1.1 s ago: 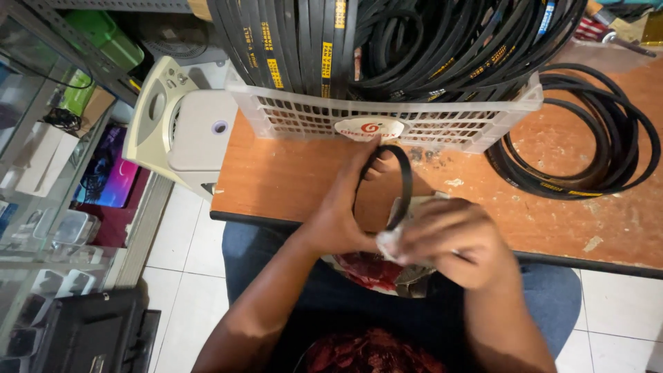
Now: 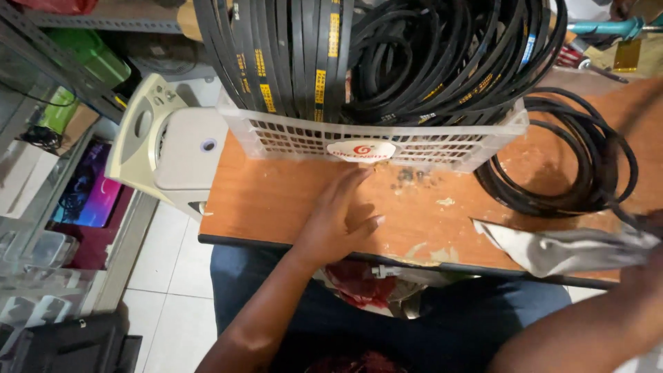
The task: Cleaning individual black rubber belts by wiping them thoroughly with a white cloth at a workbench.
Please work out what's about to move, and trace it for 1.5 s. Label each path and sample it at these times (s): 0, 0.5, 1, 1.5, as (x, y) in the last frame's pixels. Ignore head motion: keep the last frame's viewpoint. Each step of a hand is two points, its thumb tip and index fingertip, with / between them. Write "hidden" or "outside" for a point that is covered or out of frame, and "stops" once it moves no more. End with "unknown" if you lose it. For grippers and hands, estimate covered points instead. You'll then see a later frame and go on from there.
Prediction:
white cloth: (568, 250) (537, 253) (516, 244) (516, 244)
small black rubber belt: hidden hidden (387, 64) (459, 94)
left hand: (380, 220)/(369, 168) (371, 203)/(375, 187) (424, 101)/(397, 68) (403, 120)/(429, 88)
right hand: (650, 192)/(619, 201) (553, 182)/(564, 179) (409, 205)/(424, 207) (412, 203)/(424, 205)

